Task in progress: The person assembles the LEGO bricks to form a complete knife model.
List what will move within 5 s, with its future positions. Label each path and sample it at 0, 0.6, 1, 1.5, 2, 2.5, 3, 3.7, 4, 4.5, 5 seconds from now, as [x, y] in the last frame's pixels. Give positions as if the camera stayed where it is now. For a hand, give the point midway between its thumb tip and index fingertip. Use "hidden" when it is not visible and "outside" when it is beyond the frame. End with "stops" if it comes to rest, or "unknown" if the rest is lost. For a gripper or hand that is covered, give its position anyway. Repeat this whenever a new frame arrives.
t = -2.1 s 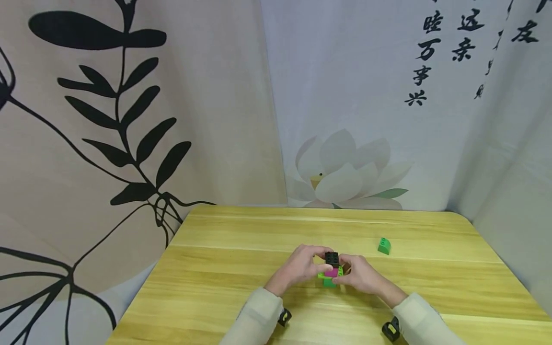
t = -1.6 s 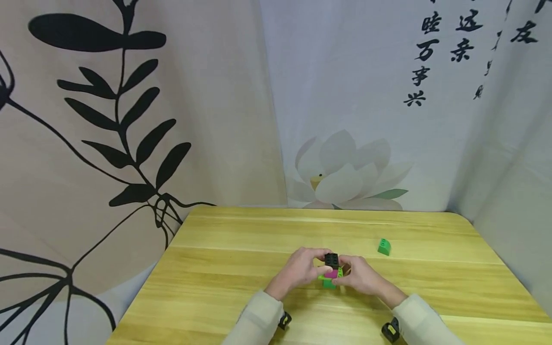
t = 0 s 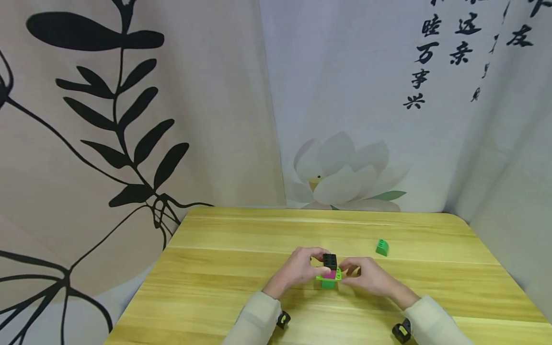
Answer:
green sloped LEGO brick: [382, 248] [382, 248] [382, 248] [383, 248] [382, 248] [382, 248] [381, 252] [368, 255] [364, 254] [356, 253] [347, 253]
right hand: [334, 274] [362, 253] [375, 243] [378, 244] [375, 244] [374, 245] [374, 249] [361, 252] [357, 252] [349, 249] [340, 250]

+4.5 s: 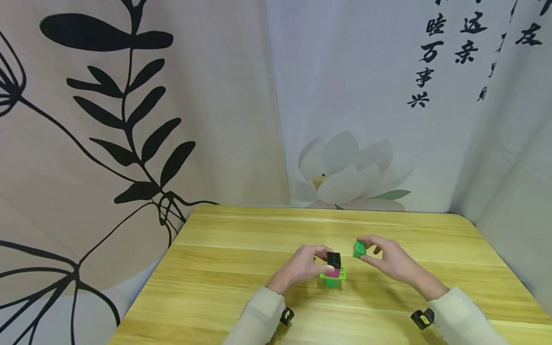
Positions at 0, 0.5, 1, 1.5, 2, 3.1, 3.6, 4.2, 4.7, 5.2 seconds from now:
green sloped LEGO brick: [360, 250] [350, 250] [341, 252] [337, 254] stops
right hand: [353, 247] [344, 248] [336, 250] [331, 252] [328, 252] stops

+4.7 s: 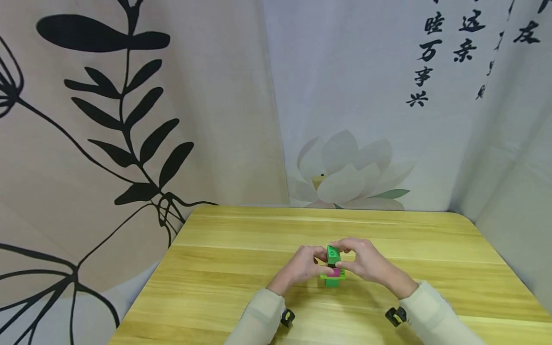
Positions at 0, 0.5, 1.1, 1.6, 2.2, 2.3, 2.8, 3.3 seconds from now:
multicolored LEGO brick stack: [333, 273] [333, 272] [333, 273] [333, 273] [332, 265] stops
green sloped LEGO brick: [334, 255] [334, 254] [334, 255] [333, 255] [333, 238] stops
left hand: [330, 265] [329, 266] [326, 272] [324, 275] [323, 265] [323, 264] [323, 262] [323, 259]
right hand: [327, 255] [327, 255] [328, 262] [328, 270] [330, 257] stops

